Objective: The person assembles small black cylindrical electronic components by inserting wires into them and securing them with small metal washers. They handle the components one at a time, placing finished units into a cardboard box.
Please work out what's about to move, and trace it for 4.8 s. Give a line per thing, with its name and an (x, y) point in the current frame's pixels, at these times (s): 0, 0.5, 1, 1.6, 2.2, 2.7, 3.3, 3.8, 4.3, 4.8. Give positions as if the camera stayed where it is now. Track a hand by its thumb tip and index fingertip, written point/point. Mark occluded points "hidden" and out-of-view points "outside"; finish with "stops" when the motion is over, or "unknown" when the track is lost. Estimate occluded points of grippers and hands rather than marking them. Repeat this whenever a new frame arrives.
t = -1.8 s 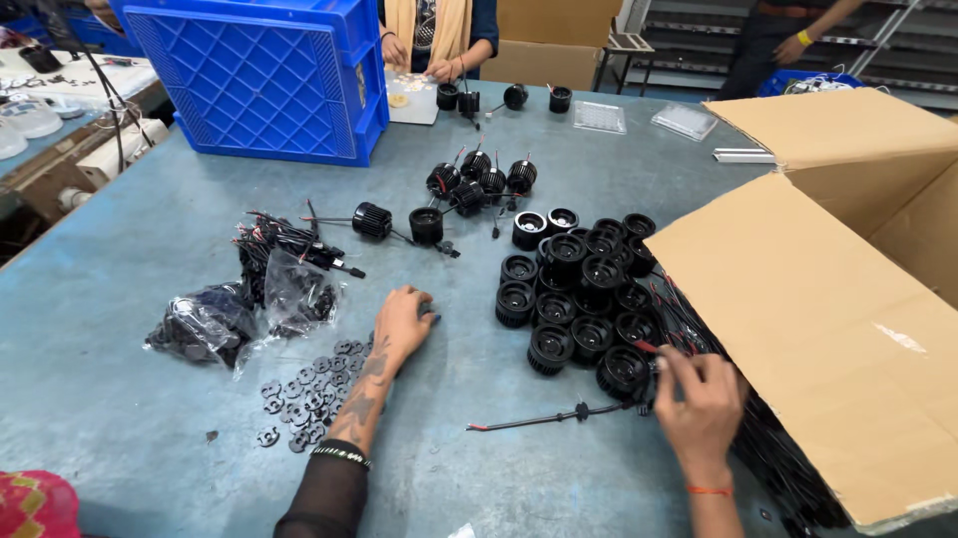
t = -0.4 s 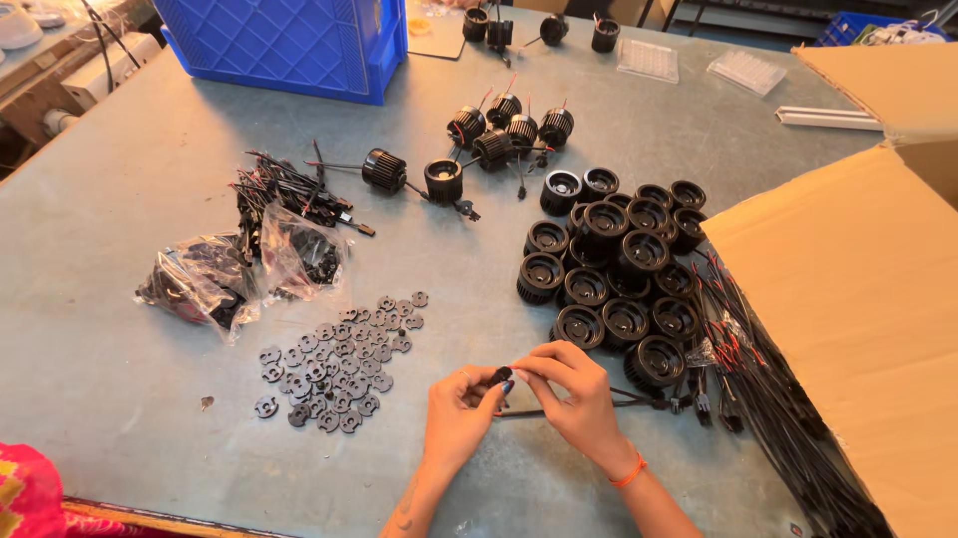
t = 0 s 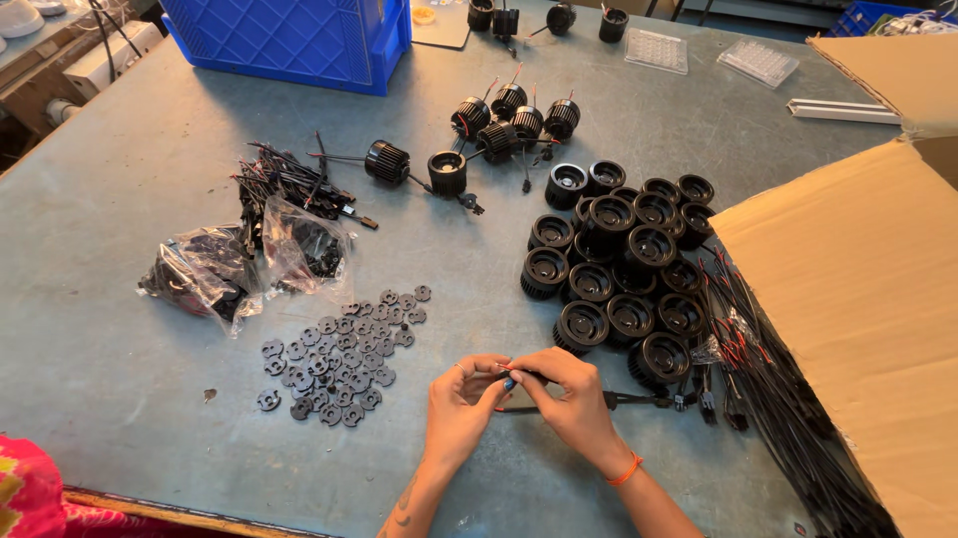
black cable with red wire tip: (599, 392) (594, 396) (597, 392) (599, 396) (583, 397) (586, 414) (574, 423) (537, 459) (545, 460) (555, 452)
left hand: (505, 378)/(502, 370) (505, 377)/(499, 369) (506, 379)/(499, 371) (513, 382)/(503, 383) (519, 387)/(512, 383) (502, 364)/(509, 368) (504, 361)/(502, 374) (497, 360)/(497, 378) stops
right hand: (517, 375)/(512, 367) (521, 375)/(518, 368) (525, 380)/(521, 371) (523, 382)/(521, 373) (527, 373)/(534, 356) (517, 384)/(519, 365) (511, 391)/(515, 373) (513, 385)/(506, 378) (511, 388)/(500, 381) (514, 376)/(509, 367)

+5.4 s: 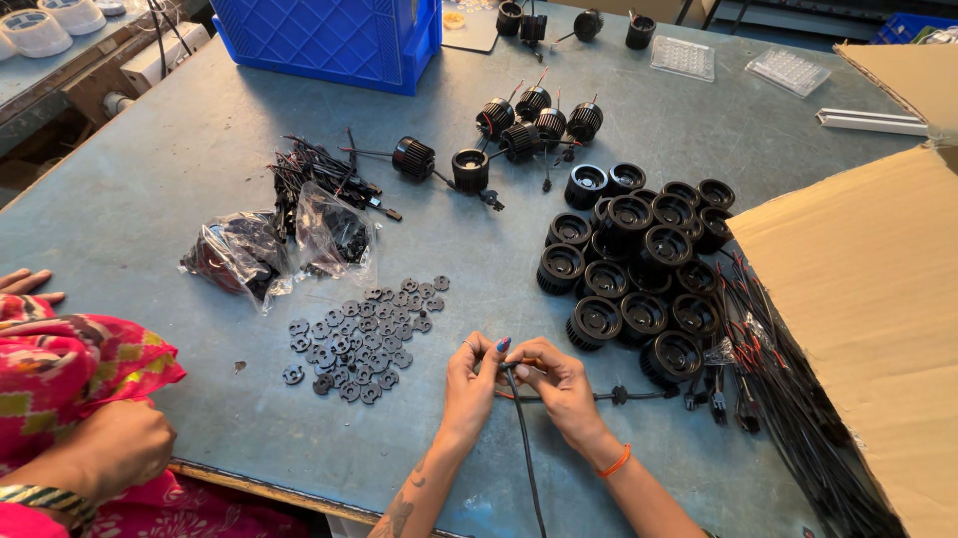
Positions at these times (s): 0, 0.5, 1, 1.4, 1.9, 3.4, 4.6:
black cable with red wire tip: (525, 445) (519, 440) (528, 420) (569, 382) (562, 375) (573, 406) (571, 400)
small black notched washer: (506, 363) (498, 359) (481, 333) (462, 338) hidden hidden hidden
small black notched washer: hidden hidden hidden hidden (337, 358) (497, 384) (516, 384)
left hand: (501, 342)/(498, 361) (481, 334)/(481, 353) (483, 327)/(482, 343) (458, 339)/(453, 339) (340, 366)/(339, 351) (494, 389)/(485, 373) (483, 384)/(489, 377)
right hand: (517, 372)/(507, 363) (509, 390)/(497, 383) (526, 372)/(520, 360) (532, 361)/(522, 355) (527, 367)/(519, 358) (515, 395)/(503, 374) (514, 392)/(517, 379)

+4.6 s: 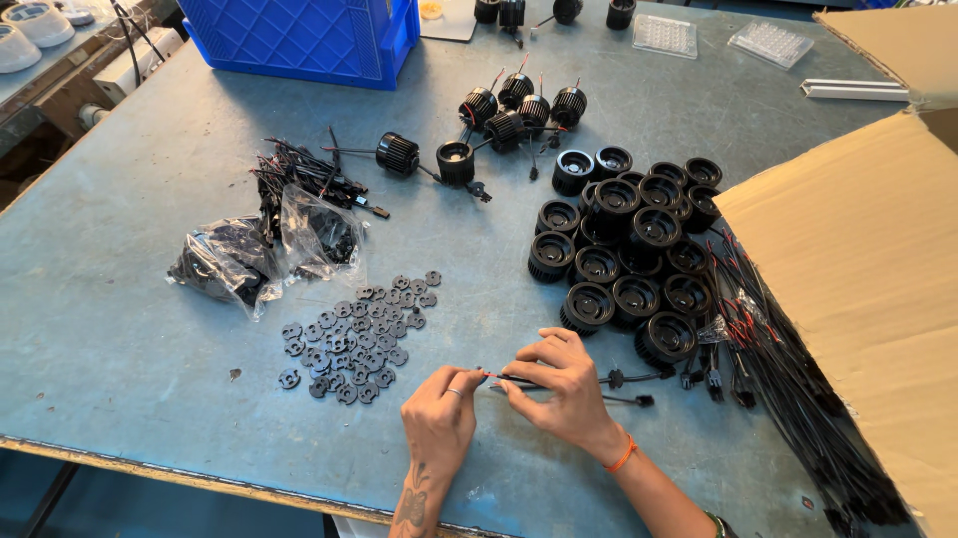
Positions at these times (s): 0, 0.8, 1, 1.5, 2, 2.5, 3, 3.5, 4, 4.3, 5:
black cable with red wire tip: (561, 390) (553, 376) (599, 372) (604, 388) stops
black cable with red wire tip: hidden hidden hidden hidden (708, 317) (552, 392) (513, 391) (560, 377) (595, 372) stops
small black notched washer: (506, 378) (579, 380) (613, 384) stops
small black notched washer: hidden hidden hidden hidden hidden hidden hidden hidden (424, 304) (427, 296) (506, 355)
left hand: (473, 380)/(478, 372) (460, 372)/(463, 368) (498, 387)/(502, 369) (537, 382)/(540, 357) (542, 380)/(540, 347) (497, 376)/(506, 363) (469, 381)/(465, 365) (471, 386)/(481, 377) (427, 313)/(418, 296) (432, 292)/(424, 290) (498, 357)/(501, 349)
right hand: (504, 386)/(506, 373) (561, 385)/(566, 376) (655, 361)/(657, 346) (676, 332)/(682, 330) (714, 351)/(712, 316) (611, 416)/(583, 393) (486, 394)/(477, 366) (500, 378)/(486, 367) (524, 362)/(524, 355) stops

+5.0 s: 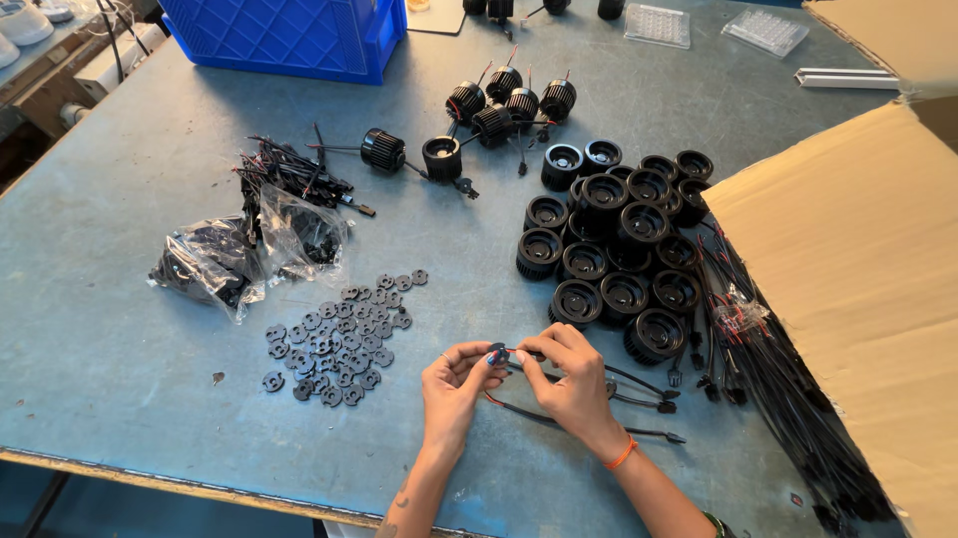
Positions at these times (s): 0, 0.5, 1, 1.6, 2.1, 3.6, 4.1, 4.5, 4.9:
black cable with red wire tip: (596, 368) (583, 365) (577, 367) (577, 371) (579, 370) (573, 375) (564, 388) stops
small black notched washer: (498, 353) (489, 359) (499, 365) (501, 367) (501, 367) (501, 362) (500, 373) (499, 376) (495, 362)
left hand: (491, 355)/(493, 347) (488, 361)/(491, 350) (500, 373)/(501, 364) (505, 381)/(503, 349) (506, 378)/(503, 352) (502, 376)/(492, 357) (500, 388)/(491, 371) (500, 392)/(494, 374) (488, 368)/(495, 365)
right hand: (520, 354)/(521, 349) (513, 362)/(514, 356) (507, 374)/(511, 370) (511, 369)/(514, 364) (509, 369)/(511, 365) (514, 368)/(509, 343) (510, 376)/(523, 355) (505, 377)/(515, 365) (495, 385)/(501, 358)

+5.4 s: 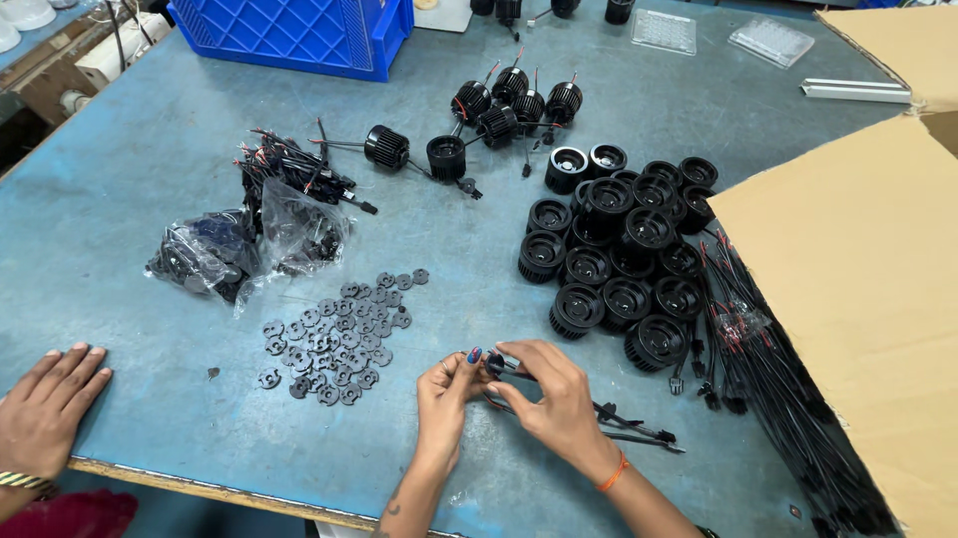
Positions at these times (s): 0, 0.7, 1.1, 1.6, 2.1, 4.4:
black cable with red wire tip: (554, 389) (549, 394) (549, 397) (542, 371) (531, 391) (553, 348)
small black notched washer: (495, 363) (498, 371) (500, 374) (526, 362) hidden hidden
left hand: (471, 355)/(486, 369) (478, 357)/(489, 377) (483, 361)/(495, 375) (457, 326)/(470, 330) (453, 358)/(467, 364) (517, 357)/(520, 348)
right hand: (493, 385)/(501, 346) (486, 389)/(499, 337) (497, 388)/(499, 364) (523, 374)/(530, 354) (497, 386)/(499, 365) (547, 340)/(549, 334)

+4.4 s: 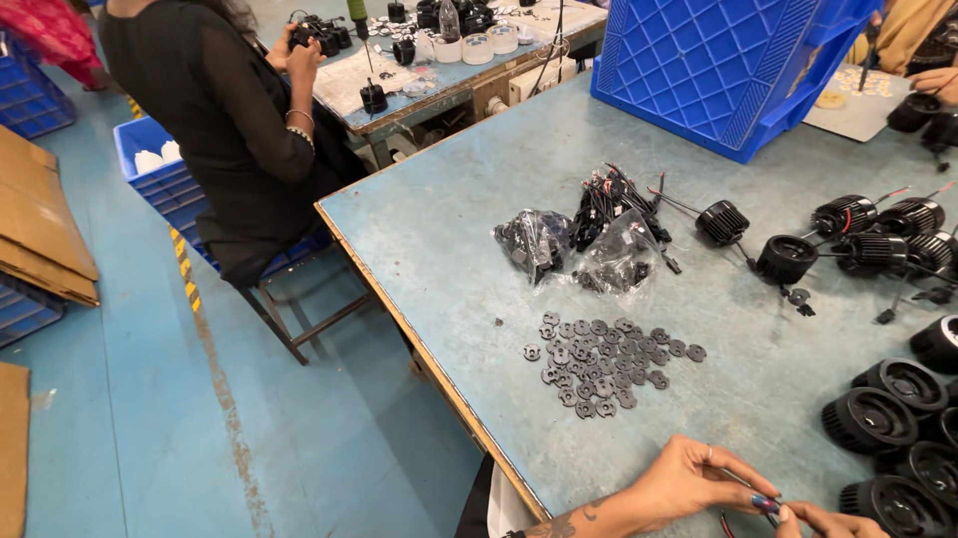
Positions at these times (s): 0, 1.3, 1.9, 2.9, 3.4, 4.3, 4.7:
black cable with red wire tip: (793, 520) outside outside outside outside outside (784, 507)
left hand: (754, 498)/(760, 491) (735, 506)/(742, 476) (739, 510)/(748, 493) (739, 498)/(753, 486) (736, 494)/(752, 486) (712, 448)/(714, 452) (672, 404)/(672, 407)
right hand: (779, 504)/(785, 499) (781, 519)/(788, 512) (785, 521)/(789, 514) (793, 522)/(786, 503) (789, 525)/(794, 502) (781, 514)/(794, 504) (800, 531)/(810, 519)

